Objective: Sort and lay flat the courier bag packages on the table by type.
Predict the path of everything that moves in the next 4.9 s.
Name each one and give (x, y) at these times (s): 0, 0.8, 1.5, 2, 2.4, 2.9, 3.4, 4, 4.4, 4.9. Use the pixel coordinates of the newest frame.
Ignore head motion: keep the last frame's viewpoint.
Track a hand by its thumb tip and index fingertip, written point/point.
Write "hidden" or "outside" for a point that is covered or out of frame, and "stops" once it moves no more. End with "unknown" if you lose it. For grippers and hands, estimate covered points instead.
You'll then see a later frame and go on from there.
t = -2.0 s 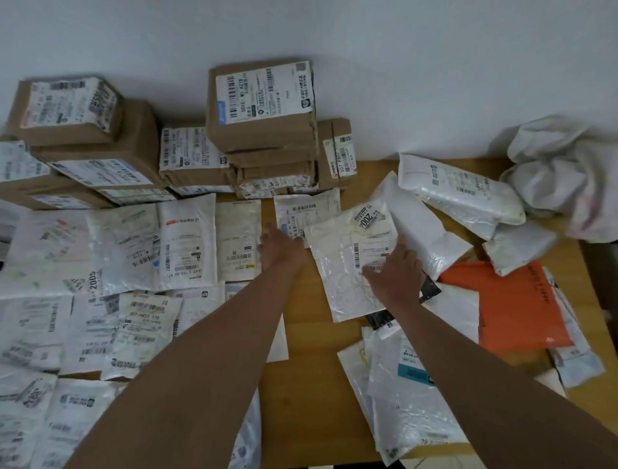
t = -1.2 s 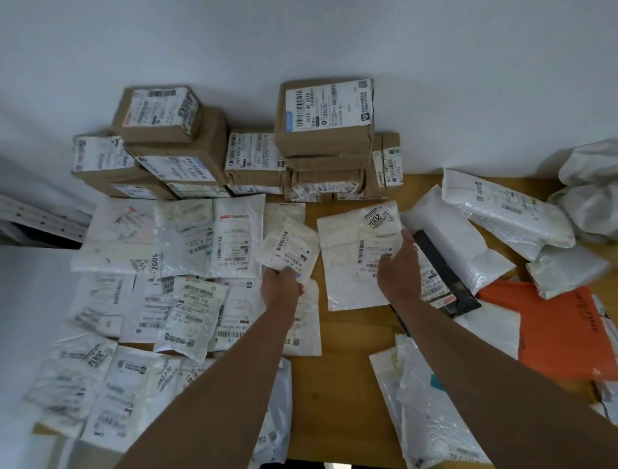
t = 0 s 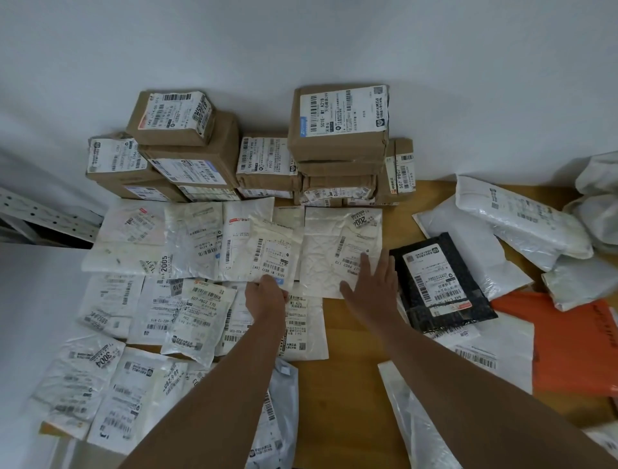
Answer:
small white mailer with blue sticker: (271, 253) (314, 255) (354, 266) (355, 262) (329, 248) (325, 239) stops
flat white mailer marked 2002: (340, 251) (367, 247) stops
left hand: (268, 284)/(273, 282) (309, 291)/(314, 289) (315, 280)/(295, 257) (311, 284)/(299, 263) (299, 259)/(300, 248) (303, 256)/(292, 243) (340, 277)/(342, 249) (334, 276)/(330, 247) (351, 277)/(353, 248) (355, 308)/(354, 310)
right hand: (343, 279)/(367, 250) (337, 266)/(336, 265) (357, 271)/(362, 260) (358, 266)/(364, 257) (333, 244)/(332, 250) (335, 246)/(352, 236) (348, 303)/(355, 278) (358, 295)/(366, 268) (360, 309)/(365, 280) (407, 290)/(460, 250)

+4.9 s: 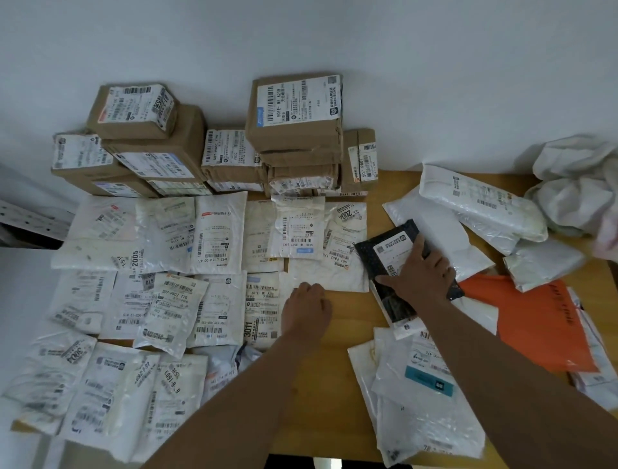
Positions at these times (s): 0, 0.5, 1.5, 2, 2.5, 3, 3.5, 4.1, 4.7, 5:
black mailer with white label: (405, 270) (347, 297) (316, 316) stops
small white mailer marked 2614: (408, 327) (408, 327) (391, 298) (416, 301) (314, 422) (364, 365) (383, 295) stops
white mailer with teal label: (432, 363) (432, 363) (432, 363) (432, 363) (432, 363) (433, 356) (422, 352) (418, 354) (405, 381) (343, 406)
left hand: (323, 296)/(323, 299) (310, 290)/(321, 304) (314, 311)/(315, 296) (310, 325)/(314, 328) (289, 400)/(284, 391) (346, 354)/(351, 345) (356, 295)/(359, 282) (386, 323)/(379, 339) (355, 347)/(347, 356) (290, 383)/(260, 371)
right hand: (375, 278)/(425, 237) (344, 282)/(383, 264) (363, 309)/(397, 283) (398, 296)/(436, 272) (330, 417)/(327, 412) (399, 361)/(415, 343) (448, 326)/(480, 302) (431, 317)/(456, 287) (451, 336)/(450, 337) (400, 391)/(398, 388)

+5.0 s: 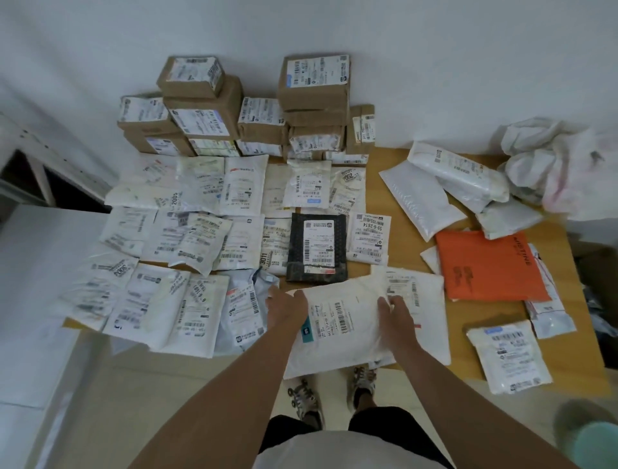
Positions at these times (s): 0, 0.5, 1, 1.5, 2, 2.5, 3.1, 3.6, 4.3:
white mailer with teal label: (337, 325) (328, 323) (321, 325) (318, 324) (322, 329) (330, 349) (320, 348) (298, 338) (290, 325)
white mailer with red-striped label: (417, 309) (417, 309) (403, 309) (409, 316) (443, 266) (455, 264) (455, 264) (455, 264) (450, 262)
left hand: (295, 291)/(271, 286) (293, 315)/(287, 305) (334, 331)/(315, 300) (354, 334)/(315, 298) (355, 340)/(320, 306) (348, 347)/(333, 321) (341, 336)/(316, 308) (329, 330)/(306, 294) (400, 295)/(390, 277)
right hand: (382, 300)/(382, 303) (372, 313)/(378, 317) (387, 302)/(428, 294) (402, 315)/(433, 312) (452, 269)/(477, 251) (353, 335)/(358, 308) (333, 291)/(334, 268) (328, 298)/(330, 268) (441, 272)/(493, 264)

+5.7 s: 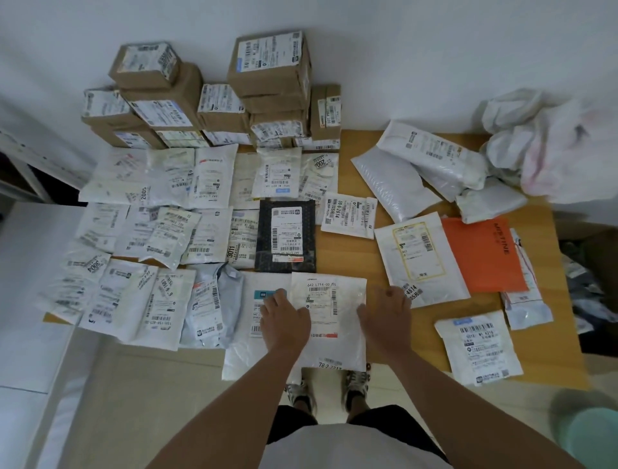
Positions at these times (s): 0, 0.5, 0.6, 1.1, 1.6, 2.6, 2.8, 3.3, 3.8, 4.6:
small white mailer marked 2614: (349, 215) (349, 215) (349, 215) (349, 215) (349, 215) (353, 207) (358, 215) (372, 219) (362, 226) (379, 248)
white mailer with yellow-bordered label: (421, 260) (421, 261) (426, 256) (346, 279) (340, 258) (345, 255) (344, 257) (344, 245) (347, 250) (345, 227)
left hand: (300, 309)/(283, 294) (356, 278)/(351, 273) (359, 270)/(357, 271) (333, 260)/(316, 258) (323, 252)/(315, 245) (334, 245)/(321, 233) (317, 244)/(303, 239) (315, 249)/(313, 238) (327, 218)/(326, 227) (349, 232)/(349, 240)
right hand: (363, 309)/(374, 294) (418, 269)/(458, 241) (426, 260)/(457, 240) (361, 273)/(374, 251) (357, 259)/(363, 248) (370, 213)/(363, 210) (377, 221)/(372, 217) (391, 228)/(387, 220) (384, 228)/(382, 225) (389, 244)/(385, 242)

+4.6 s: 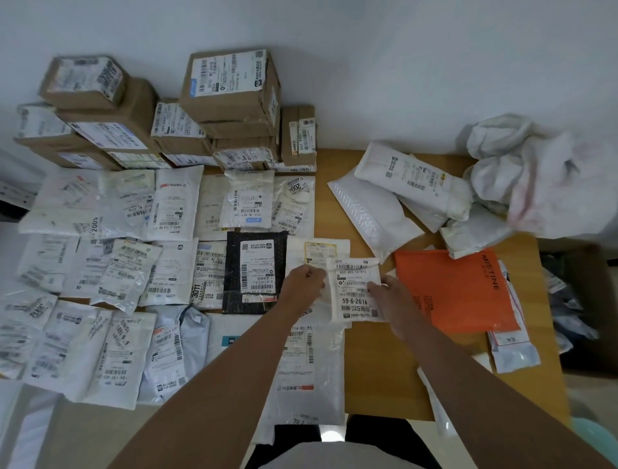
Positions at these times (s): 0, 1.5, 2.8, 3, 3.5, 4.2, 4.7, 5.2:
small white mailer marked 2614: (356, 289) (312, 206) stops
white bubble mailer marked 2604: (374, 215) (359, 231) (343, 228) (356, 214) (379, 175) (338, 241) (291, 239) (287, 239)
white bubble mailer marked 1004: (426, 215) (426, 215) (407, 189) (411, 192) (408, 225) (385, 229) (367, 212) (347, 220)
left hand: (323, 273)/(324, 280) (330, 199)/(310, 202) (337, 218)/(341, 223) (344, 203)/(349, 206) (369, 169)/(374, 172) (323, 235)/(330, 239) (279, 243)/(291, 238) (277, 244)/(285, 242)
right hand: (368, 284)/(363, 281) (381, 246)/(353, 238) (391, 206)/(407, 193) (402, 213)/(412, 181) (430, 210)/(418, 210) (375, 249)/(394, 221) (350, 235)/(374, 201) (334, 237)/(348, 211)

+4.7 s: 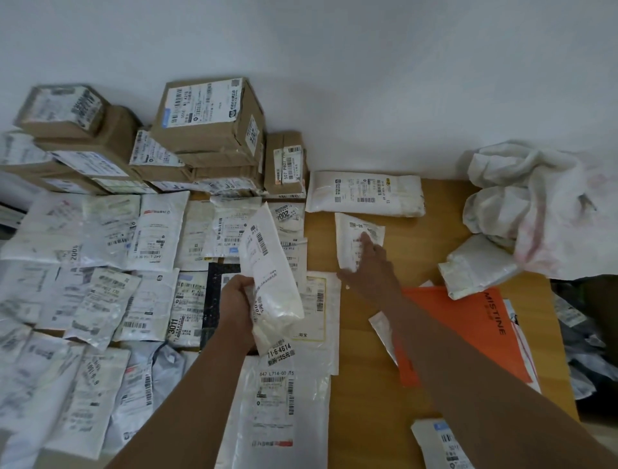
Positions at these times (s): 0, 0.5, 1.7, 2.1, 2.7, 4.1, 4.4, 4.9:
small white mailer marked 2614: (295, 257) (295, 257) (273, 253) (243, 265) (363, 265) (388, 234) stops
white bubble mailer marked 2604: (270, 278) (267, 277) (375, 294) (363, 294) (415, 276) (437, 286) (436, 272) (395, 304)
white bubble mailer marked 1004: (357, 246) (336, 252) (327, 245) stops
left hand: (257, 282)/(269, 277) (255, 283)/(264, 281) (262, 257)/(238, 252) (223, 285)/(228, 280) (338, 278)/(349, 269) (390, 281)/(396, 248) (395, 269)/(396, 238) (380, 289)/(382, 284)
right hand: (338, 271)/(365, 233) (322, 272)/(337, 243) (382, 277)/(379, 268) (370, 279)/(366, 272) (430, 267)/(408, 253) (448, 262)/(444, 260) (441, 246)/(444, 247) (410, 282)/(406, 277)

